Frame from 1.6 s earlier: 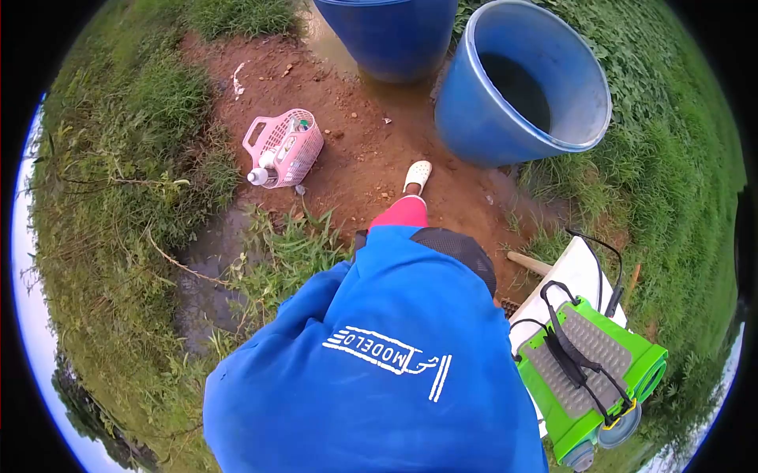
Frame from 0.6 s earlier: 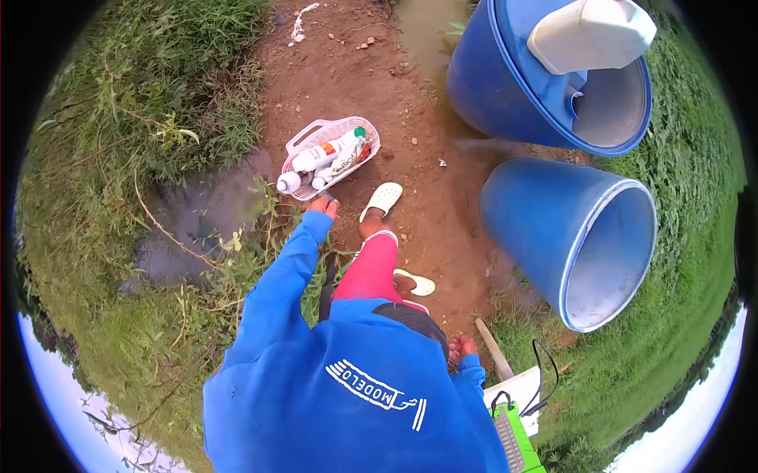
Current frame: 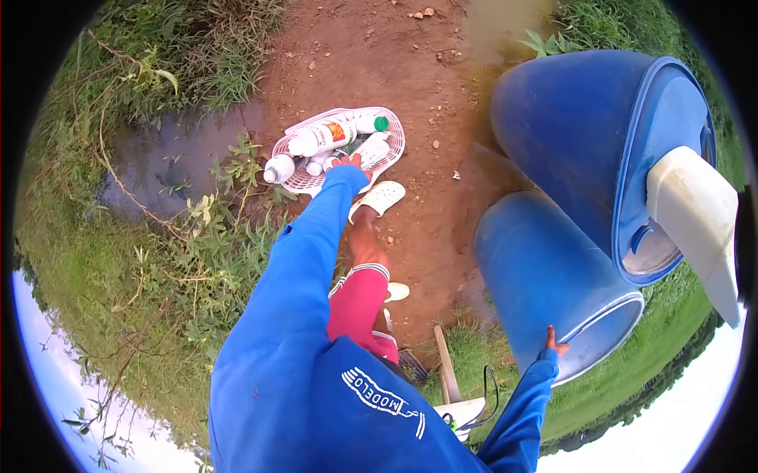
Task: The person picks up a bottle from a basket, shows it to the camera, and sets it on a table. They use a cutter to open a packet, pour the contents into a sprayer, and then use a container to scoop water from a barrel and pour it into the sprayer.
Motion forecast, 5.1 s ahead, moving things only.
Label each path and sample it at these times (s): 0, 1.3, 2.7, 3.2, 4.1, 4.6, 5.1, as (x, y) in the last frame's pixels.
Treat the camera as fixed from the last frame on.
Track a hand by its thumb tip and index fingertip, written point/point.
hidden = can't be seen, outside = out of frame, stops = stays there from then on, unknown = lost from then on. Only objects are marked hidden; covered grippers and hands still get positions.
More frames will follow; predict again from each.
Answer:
white plastic bottle with green-striped label: (371, 149) (382, 146) (377, 129) (427, 190) (432, 443) (427, 451) (460, 424)
green screw cap: (381, 123) (381, 124) (373, 134) (393, 196) (442, 444) (438, 452) (478, 426)
left hand: (370, 175)/(355, 159) (383, 133)/(371, 124) (383, 136)/(372, 129) (400, 196)/(396, 178) (451, 463)/(452, 457) (427, 462)/(428, 453) (465, 432)/(469, 428)
right hand: (549, 326)/(563, 339) (548, 325)/(564, 350) (549, 328)/(564, 352) (545, 318)/(565, 335) (432, 451)/(438, 442) (431, 456)/(437, 446) (371, 435)/(356, 428)

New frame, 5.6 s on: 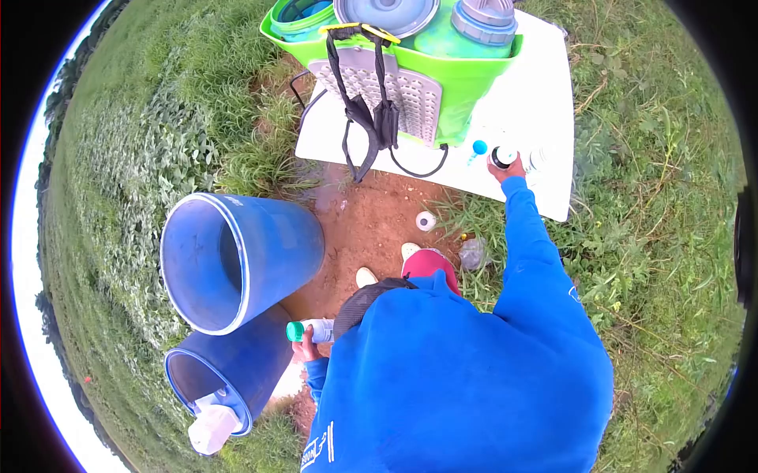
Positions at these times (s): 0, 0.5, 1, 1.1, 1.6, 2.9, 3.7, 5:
white plastic bottle with green-striped label: (317, 331) (311, 317) (306, 320) (304, 322) (308, 351) (317, 348) (311, 344) outside
green screw cap: (295, 331) (285, 320) (283, 320) (283, 322) (289, 358) (298, 357) (292, 352) hidden
dark bottle with white cap and red label: (502, 158) (484, 182) (359, 275) (346, 283) (222, 333) (75, 419) (79, 389) (181, 355)
left hand: (305, 327)/(305, 323) (295, 317)/(294, 310) (294, 317)/(293, 314) (292, 321)/(291, 317) (297, 352)/(298, 349) (304, 351)/(304, 348) (299, 345)/(300, 343) unknown
right hand: (486, 163)/(502, 148) (477, 189)/(477, 175) (389, 253)/(379, 222) (379, 260)/(366, 230) (256, 301)/(233, 268) unknown

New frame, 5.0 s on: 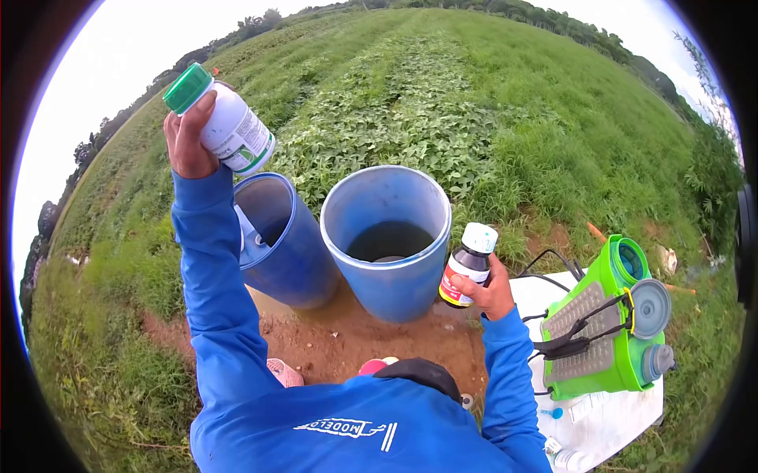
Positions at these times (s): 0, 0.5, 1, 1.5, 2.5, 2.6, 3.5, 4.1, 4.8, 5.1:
white plastic bottle with green-striped label: (232, 128) (223, 138) (187, 142) (188, 204) (208, 188) (222, 201) (329, 328) (335, 320) (340, 312) (365, 317)
green screw cap: (187, 89) (198, 94) (157, 99) (155, 156) (183, 148) (199, 161) (318, 307) (322, 299) (327, 291) (354, 294)
dark bottle with white cap and red label: (467, 268) (424, 57) (417, 63) (400, 45) (377, 91) (373, 111) (356, 39) (350, 48) (372, 122) (481, 306)
left hand: (205, 106)/(225, 89) (219, 103)/(217, 106) (174, 104)/(180, 104) (176, 169)/(185, 166) (201, 158)/(206, 158) (216, 172)/(219, 171) (330, 316)/(327, 311) unknown
right hand: (455, 281)/(463, 247) (395, 79)/(426, 50) (389, 75)/(416, 53) (376, 51)/(403, 42) (357, 104)/(377, 83) (356, 126)/(372, 101) (328, 48)/(366, 39) (325, 54)/(361, 44) (356, 136)/(377, 114) (459, 314)/(478, 299)

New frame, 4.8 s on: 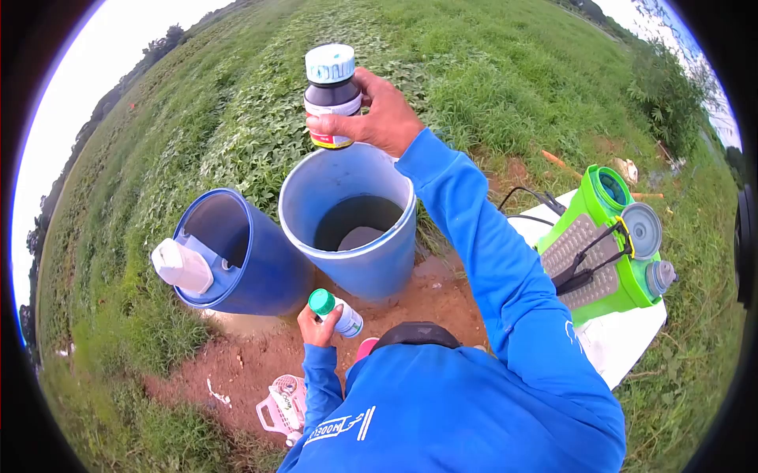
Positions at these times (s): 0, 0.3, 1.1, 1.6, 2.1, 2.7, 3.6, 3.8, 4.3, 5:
white plastic bottle with green-striped label: (342, 318) (368, 314) (477, 312) (474, 311) (484, 298) (537, 312) (585, 337) (572, 336) (537, 312) (499, 339)
green screw cap: (321, 302) (349, 294) (470, 293) (466, 292) (477, 279) (557, 289) (619, 318) (605, 317) (563, 287) (475, 313)
dark bottle with white cap and red label: (333, 103) (484, 270) (577, 364) (588, 355) stops
left hand: (338, 308)/(332, 301) (364, 302)/(362, 294) (477, 310)/(478, 292) (474, 311)/(473, 291) (486, 296)/(485, 278) (537, 255)/(535, 266) (483, 246)/(484, 261) (482, 242)/(484, 257) (506, 237)/(511, 251) (509, 307)/(504, 331)
right hand: (316, 125)/(329, 92) (464, 281)/(476, 260) (564, 356)/(571, 363) (575, 349)/(589, 356) (555, 350)/(560, 358) (532, 312)/(532, 295) (601, 340)/(585, 314) (608, 332)/(594, 315) (539, 310)/(531, 291) (459, 368)/(448, 333)

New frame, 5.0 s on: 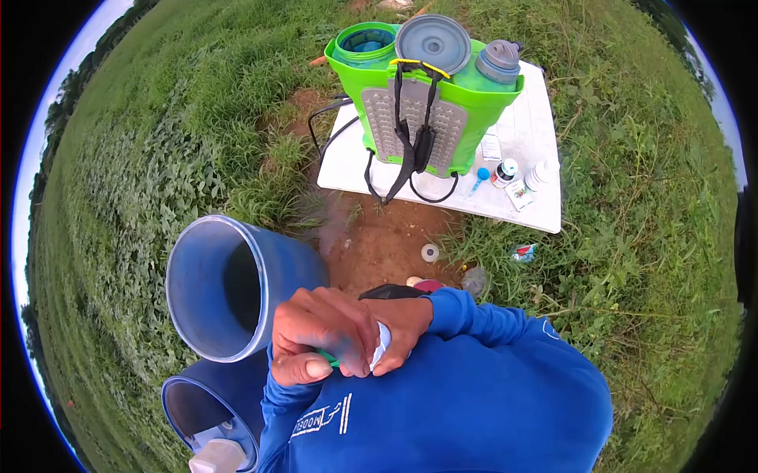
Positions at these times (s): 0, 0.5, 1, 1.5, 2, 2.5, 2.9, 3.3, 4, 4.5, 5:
white plastic bottle with green-striped label: (377, 345) (345, 250) (336, 267) (381, 339) (360, 307) (393, 321) (349, 266) (384, 304) (379, 265) (374, 277) (379, 279)
green screw cap: (328, 357) (325, 242) (310, 258) (322, 346) (326, 307) (323, 325) (322, 260) (327, 290) (351, 252) (343, 260) (346, 268)
left hand: (319, 378)/(355, 370) (319, 207)/(333, 207) (294, 215)/(317, 228) (317, 342)/(347, 350) (304, 264)/(339, 280) (332, 319)/(359, 330) (303, 218)/(329, 235) (315, 267)/(345, 286) (361, 254)/(355, 232) (364, 259)/(344, 257) (366, 268)/(346, 244)
right hand: (384, 382)/(346, 363) (338, 267)/(350, 236) (328, 292)/(330, 259) (366, 366)/(334, 351) (351, 343)/(345, 303) (370, 346)/(331, 343) (339, 295)/(340, 264) (358, 317)/(345, 321) (360, 284)/(353, 265) (353, 293)/(346, 281) (361, 295)/(351, 292)

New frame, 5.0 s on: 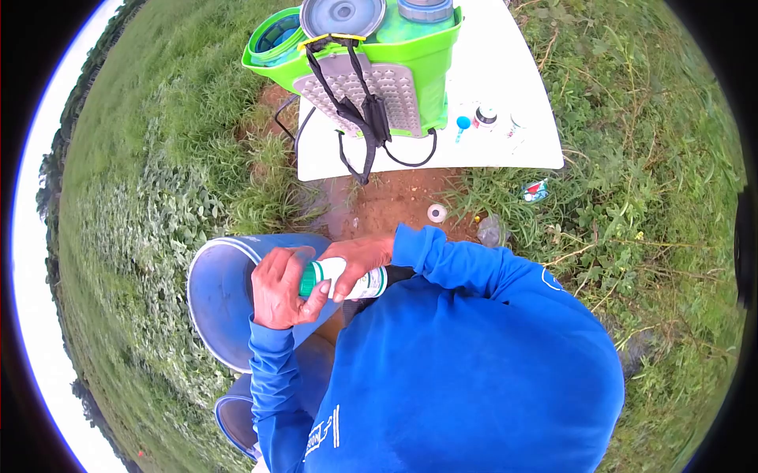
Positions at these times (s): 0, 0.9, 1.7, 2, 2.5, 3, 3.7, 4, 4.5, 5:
white plastic bottle with green-striped label: (349, 279) (340, 284) (324, 295) (324, 318) (388, 269) (481, 218) (520, 171) (516, 155) (500, 129) (490, 131)
green screw cap: (309, 279) (299, 283) (298, 290) (290, 306) (342, 294) hidden hidden hidden (486, 96) (469, 110)
dark bottle with white cap and red label: (484, 116) (484, 116) (484, 116) (484, 116) (484, 116) (484, 116) (490, 109) (498, 93) (503, 86) (503, 86)
left hand: (327, 275)/(305, 253) (317, 278)/(301, 264) (298, 280)/(284, 292) (309, 324)/(301, 316) (344, 278)/(355, 278) (430, 216)/(429, 214) (499, 111)/(482, 97) (504, 92)/(489, 82) (498, 80)/(487, 88) (463, 98)/(468, 104)
right hand: (336, 299)/(330, 294) (329, 307)/(317, 292) (333, 312)/(321, 284) (336, 337)/(315, 313) (373, 294)/(376, 255) (464, 228)/(477, 204) (513, 181)/(518, 164) (508, 161)/(514, 146) (489, 133)/(501, 121) (480, 136)/(492, 120)

